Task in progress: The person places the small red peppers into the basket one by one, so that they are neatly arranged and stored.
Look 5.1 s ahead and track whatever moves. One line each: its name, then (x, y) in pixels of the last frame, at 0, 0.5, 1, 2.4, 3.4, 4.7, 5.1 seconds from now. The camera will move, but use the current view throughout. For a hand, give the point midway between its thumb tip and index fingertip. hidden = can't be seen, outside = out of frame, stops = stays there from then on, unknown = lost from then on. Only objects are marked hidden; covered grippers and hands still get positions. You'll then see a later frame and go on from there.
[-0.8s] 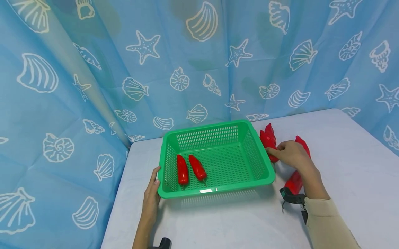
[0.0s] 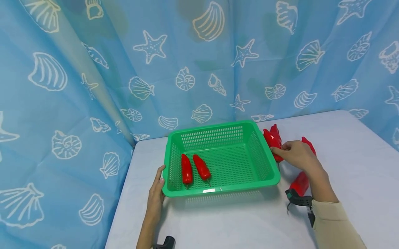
red pepper: (273, 145) (273, 143) (274, 142) (270, 139) (256, 141) (242, 144) (240, 144)
right hand: (276, 151) (276, 149) (277, 148) (272, 146) (259, 146) (244, 149) (243, 149)

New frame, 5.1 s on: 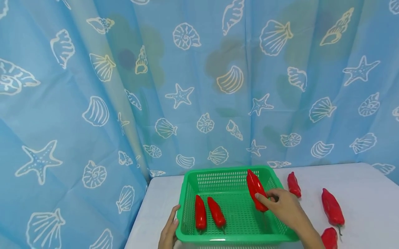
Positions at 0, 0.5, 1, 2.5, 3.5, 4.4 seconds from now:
red pepper: (257, 190) (250, 192) (244, 195) (232, 201) (229, 206) (222, 209)
right hand: (260, 197) (255, 198) (249, 201) (238, 205) (236, 208) (228, 212)

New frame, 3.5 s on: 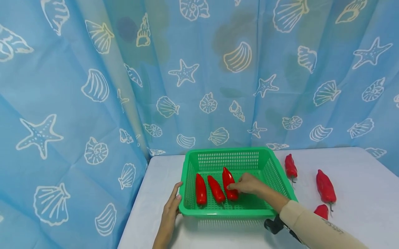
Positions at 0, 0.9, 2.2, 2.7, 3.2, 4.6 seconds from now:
right hand: (236, 186) (228, 189) (236, 174) (245, 174) (263, 169) (300, 164)

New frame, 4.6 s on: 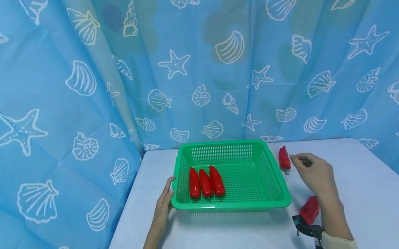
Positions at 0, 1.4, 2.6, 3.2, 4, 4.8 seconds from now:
right hand: (293, 156) (307, 158) (315, 169) (318, 174) (320, 179) (319, 180)

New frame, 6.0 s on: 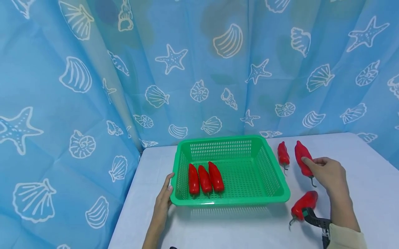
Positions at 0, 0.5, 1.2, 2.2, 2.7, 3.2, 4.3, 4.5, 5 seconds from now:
red pepper: (304, 158) (294, 156) (281, 154) (266, 155) (262, 157) (255, 160) (241, 166) (239, 167) (231, 173)
right hand: (308, 162) (297, 159) (285, 156) (270, 157) (265, 159) (259, 161) (244, 168) (242, 170) (237, 173)

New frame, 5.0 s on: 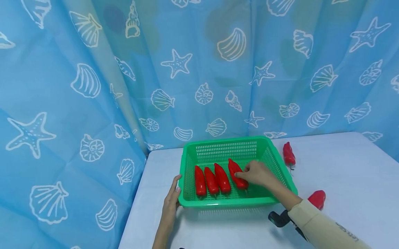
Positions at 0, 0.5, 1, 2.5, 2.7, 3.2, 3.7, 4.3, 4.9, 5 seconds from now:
right hand: (243, 174) (243, 176) (242, 179) (249, 164) (250, 164) (267, 158) (290, 155) (305, 161) (317, 173) (316, 175)

